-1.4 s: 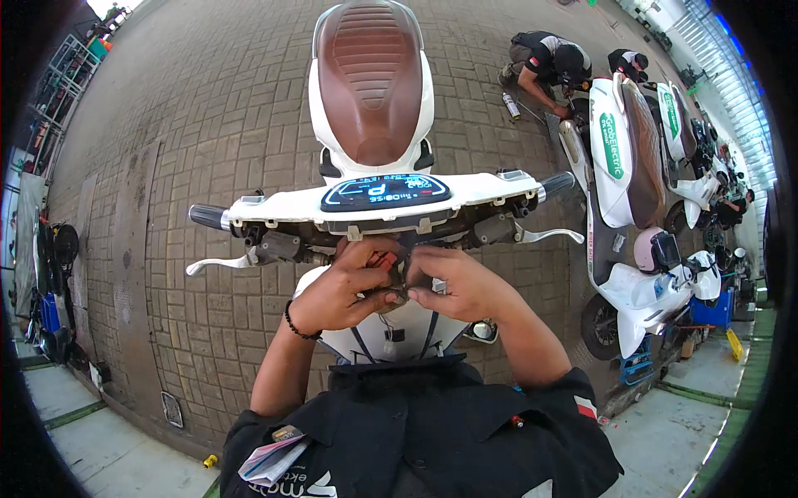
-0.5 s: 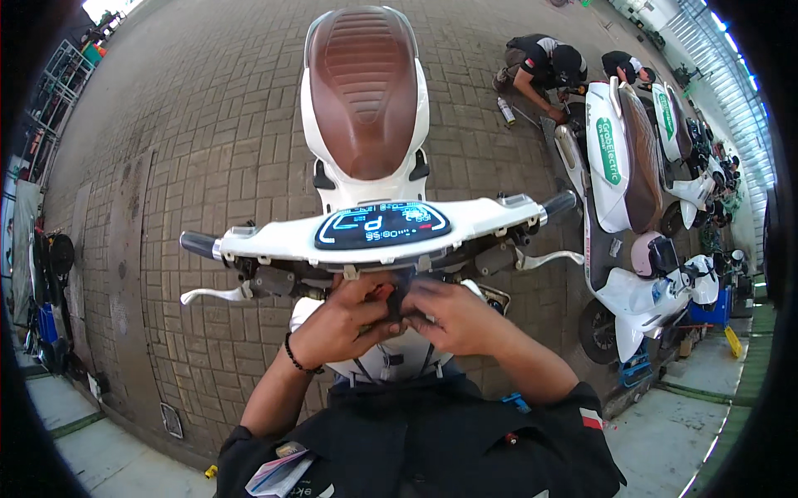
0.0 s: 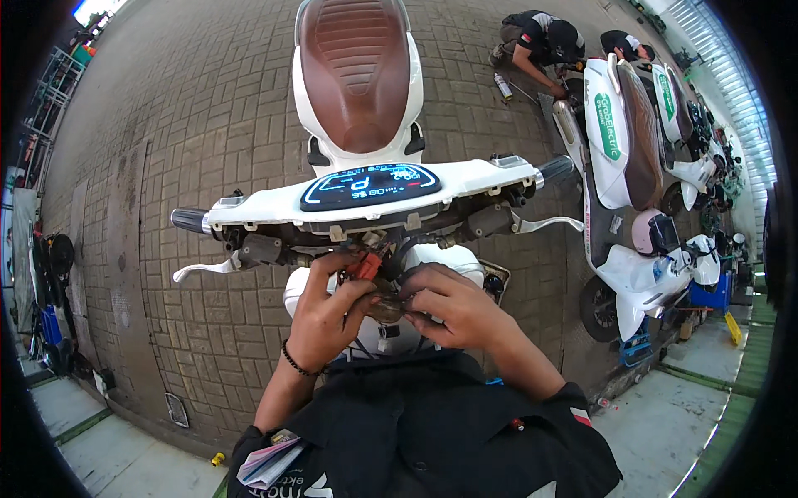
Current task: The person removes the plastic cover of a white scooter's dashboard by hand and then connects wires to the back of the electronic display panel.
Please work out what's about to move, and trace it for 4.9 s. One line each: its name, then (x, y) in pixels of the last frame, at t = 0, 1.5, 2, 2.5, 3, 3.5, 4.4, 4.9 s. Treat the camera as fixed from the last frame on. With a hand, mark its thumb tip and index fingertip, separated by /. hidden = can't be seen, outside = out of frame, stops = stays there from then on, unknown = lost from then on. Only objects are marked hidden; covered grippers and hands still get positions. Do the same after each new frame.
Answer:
left hand: (374, 297)/(370, 284) (364, 276)/(342, 282) (354, 267)/(341, 266) (385, 278)/(359, 261) (471, 231)/(486, 201) (471, 228)/(487, 192) (476, 234)/(485, 207) (473, 237)/(484, 209)
right hand: (414, 317)/(411, 308) (418, 317)/(421, 280) (514, 236)/(571, 217) (530, 179)/(527, 157) (531, 177)/(530, 159) (525, 182)/(525, 161) (526, 194)/(529, 162) (527, 198)/(528, 166)

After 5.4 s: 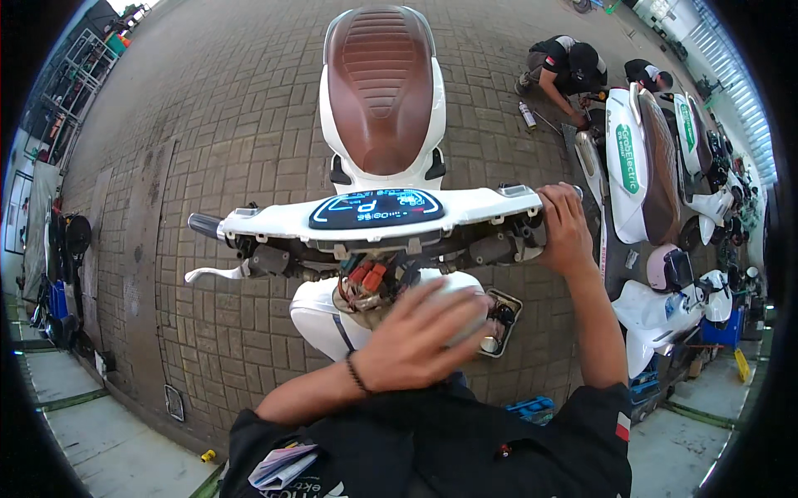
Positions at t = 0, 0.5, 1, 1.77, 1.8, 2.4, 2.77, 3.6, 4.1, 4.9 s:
green and white wire connector: hidden hidden hidden hidden hidden hidden (400, 301) (413, 313) (412, 314) (408, 309)
left hand: (457, 339)/(482, 321) (372, 313)/(365, 302) (374, 330)/(368, 315) (366, 317)/(352, 304) (368, 320)/(353, 305) (371, 340)/(355, 322) (353, 310)/(339, 301) (387, 330)/(388, 309) (381, 328)/(388, 309) (383, 318)/(387, 303)
right hand: (533, 242)/(537, 191) (477, 315)/(495, 275) (399, 331)/(398, 317) (383, 322)/(386, 308) (383, 322)/(386, 311) (399, 359)/(396, 344) (435, 324)/(440, 301) (404, 324)/(406, 303) (404, 321)/(401, 308) (406, 310)/(404, 303)

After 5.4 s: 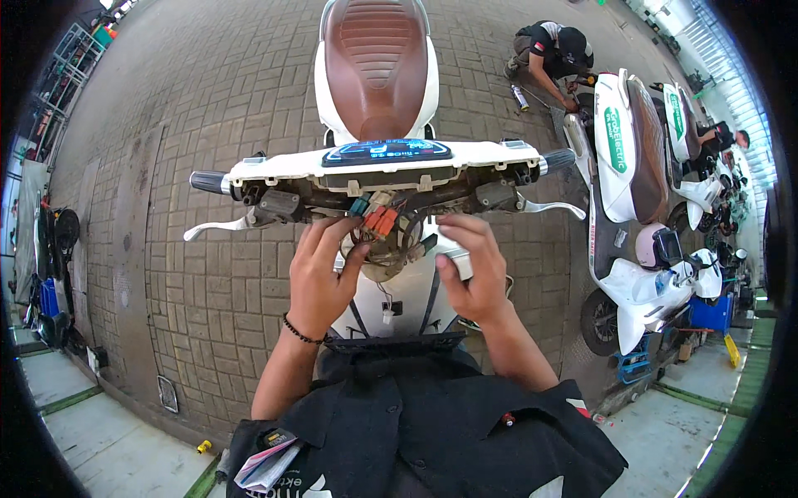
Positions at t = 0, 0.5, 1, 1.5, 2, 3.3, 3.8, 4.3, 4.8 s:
wire bundle with red-orange connectors: (380, 224) (398, 245) (407, 257) (414, 255) (404, 265) (401, 275) (403, 272) (396, 265) (317, 214)
left hand: (361, 247)/(352, 223) (395, 268)/(391, 252) (410, 293)/(415, 284) (413, 272)/(400, 246) (400, 281)/(392, 255) (396, 290)/(389, 256) (390, 285)/(390, 252) (380, 275)/(384, 245) (328, 233)/(305, 203)
right hand: (438, 252)/(439, 227) (412, 285)/(410, 263) (422, 270)/(408, 245) (422, 261)/(419, 241) (414, 277)/(403, 244) (407, 294)/(394, 248) (403, 290)/(400, 252) (392, 283)/(396, 237) (487, 335)/(509, 311)

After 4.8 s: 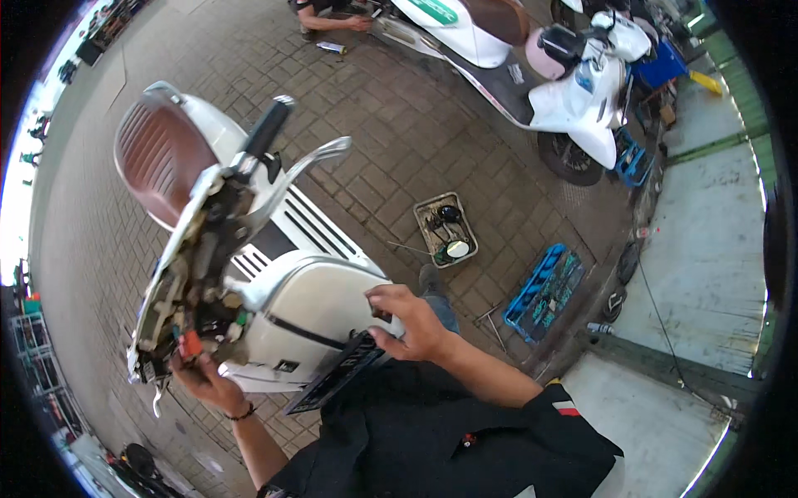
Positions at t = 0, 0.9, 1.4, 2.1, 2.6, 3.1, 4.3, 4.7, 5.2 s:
wire bundle with red-orange connectors: (190, 345) (175, 360) (186, 352) (209, 364) (235, 336) (214, 343) stops
teal wire connector: (188, 338) (188, 338) (188, 338) (188, 338) (188, 338) (212, 348) (203, 361) (206, 365) (205, 375)
left hand: (199, 354)/(174, 348) (182, 360)/(177, 370) (191, 357)/(182, 366) (221, 368)/(210, 376) (235, 325)/(251, 356) (213, 332)/(225, 363) (220, 349)/(215, 364) (223, 356)/(215, 366) (217, 356)/(208, 374)
right hand: (373, 331)/(369, 298) (492, 272)/(495, 264) (488, 226)/(488, 216) (352, 95)/(349, 92) (326, 113)/(322, 113) (280, 111)/(278, 114) (183, 299)/(165, 328) (208, 356)/(208, 361) (204, 367)/(204, 361)

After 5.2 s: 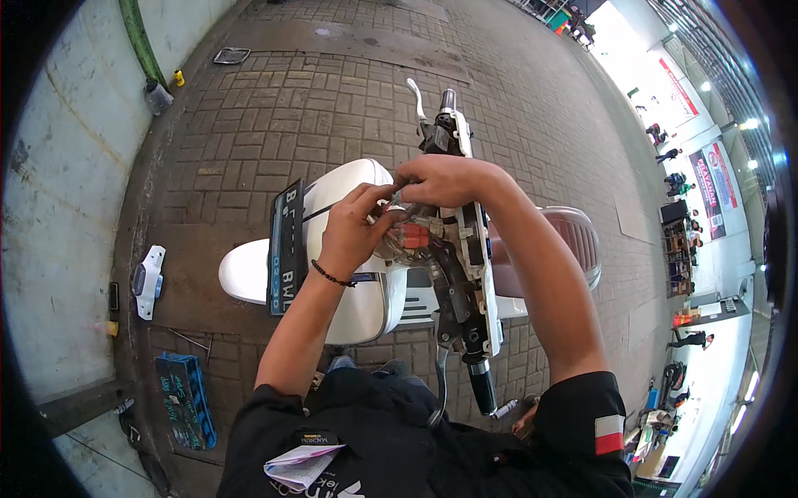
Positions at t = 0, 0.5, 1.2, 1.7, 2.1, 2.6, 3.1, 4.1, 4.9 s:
teal wire connector: (398, 194) (403, 187) (391, 181) (383, 177) (384, 185) (384, 186) (381, 188) hidden (398, 219)
left hand: (398, 213)/(394, 190) (391, 209)/(382, 199) (360, 197)/(355, 181) (367, 193)/(363, 173) (374, 196)/(374, 180) (373, 196)/(371, 190) (375, 199)/(370, 176) (371, 191)/(363, 191) (394, 207)/(374, 209)
right hand: (402, 198)/(403, 192) (400, 197)/(409, 189) (381, 187)/(378, 175) (391, 186)/(385, 171) (396, 190)/(388, 175) (394, 190)/(390, 179) (421, 159)/(419, 136) (481, 390)/(481, 389) (475, 193)/(477, 154)

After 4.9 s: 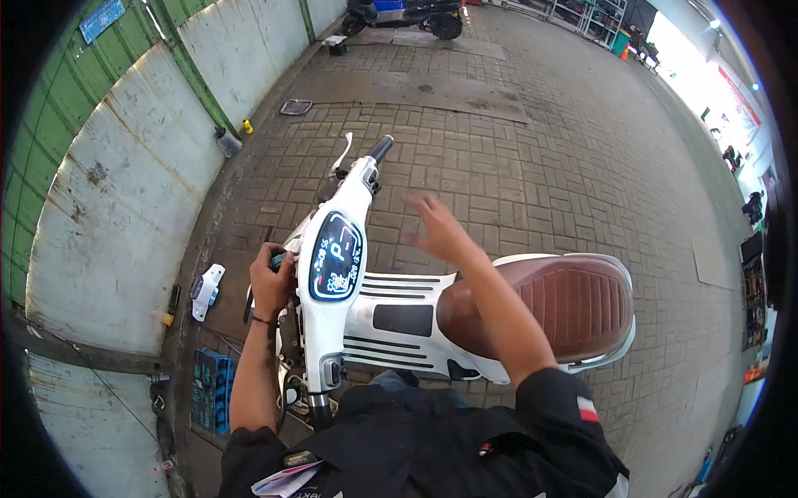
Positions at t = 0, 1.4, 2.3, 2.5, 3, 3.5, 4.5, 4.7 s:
right hand: (408, 240)/(406, 199) (386, 201)/(359, 164) (387, 198)/(363, 166) (386, 198)/(362, 165) (393, 195)/(362, 166) (376, 176)/(352, 160) (373, 175)/(360, 161) (365, 171)/(348, 143)

